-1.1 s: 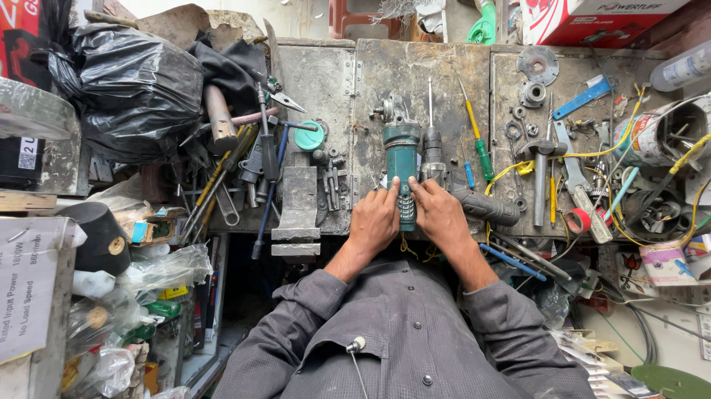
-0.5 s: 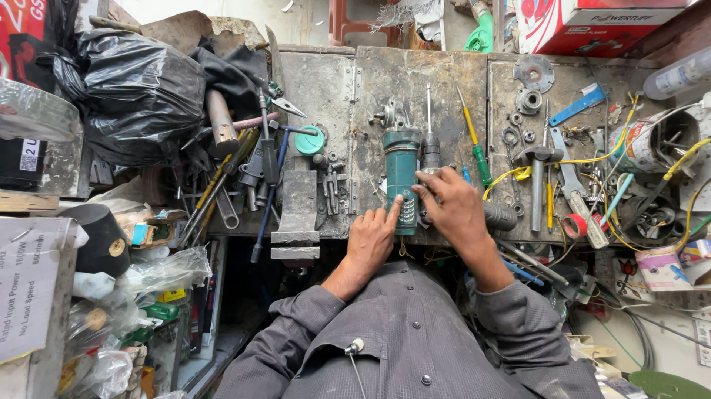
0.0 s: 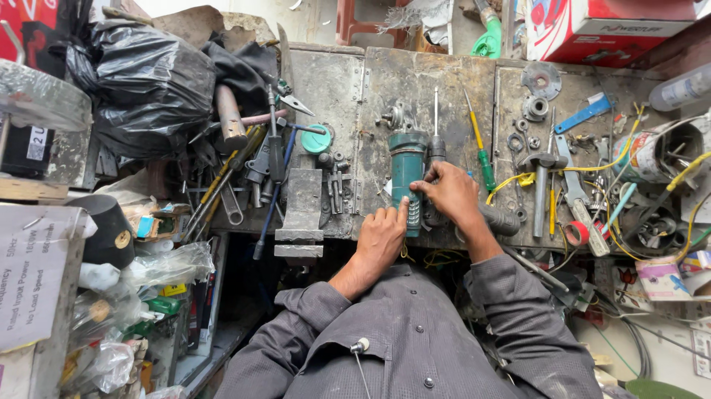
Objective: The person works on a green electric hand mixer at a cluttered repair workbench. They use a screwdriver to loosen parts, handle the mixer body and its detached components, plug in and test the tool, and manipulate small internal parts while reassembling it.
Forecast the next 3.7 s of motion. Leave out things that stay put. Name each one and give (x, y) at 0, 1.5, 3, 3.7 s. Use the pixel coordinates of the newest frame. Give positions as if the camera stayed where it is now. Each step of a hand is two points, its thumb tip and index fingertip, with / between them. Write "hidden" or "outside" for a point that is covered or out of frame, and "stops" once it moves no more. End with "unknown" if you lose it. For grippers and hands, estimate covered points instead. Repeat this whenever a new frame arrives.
left hand: (396, 225)/(405, 195) (382, 185)/(383, 182) (382, 183)/(384, 179) (380, 182)/(386, 176)
right hand: (412, 187)/(433, 185) (432, 228)/(444, 239) (412, 239)/(413, 206) (405, 240)/(413, 209)

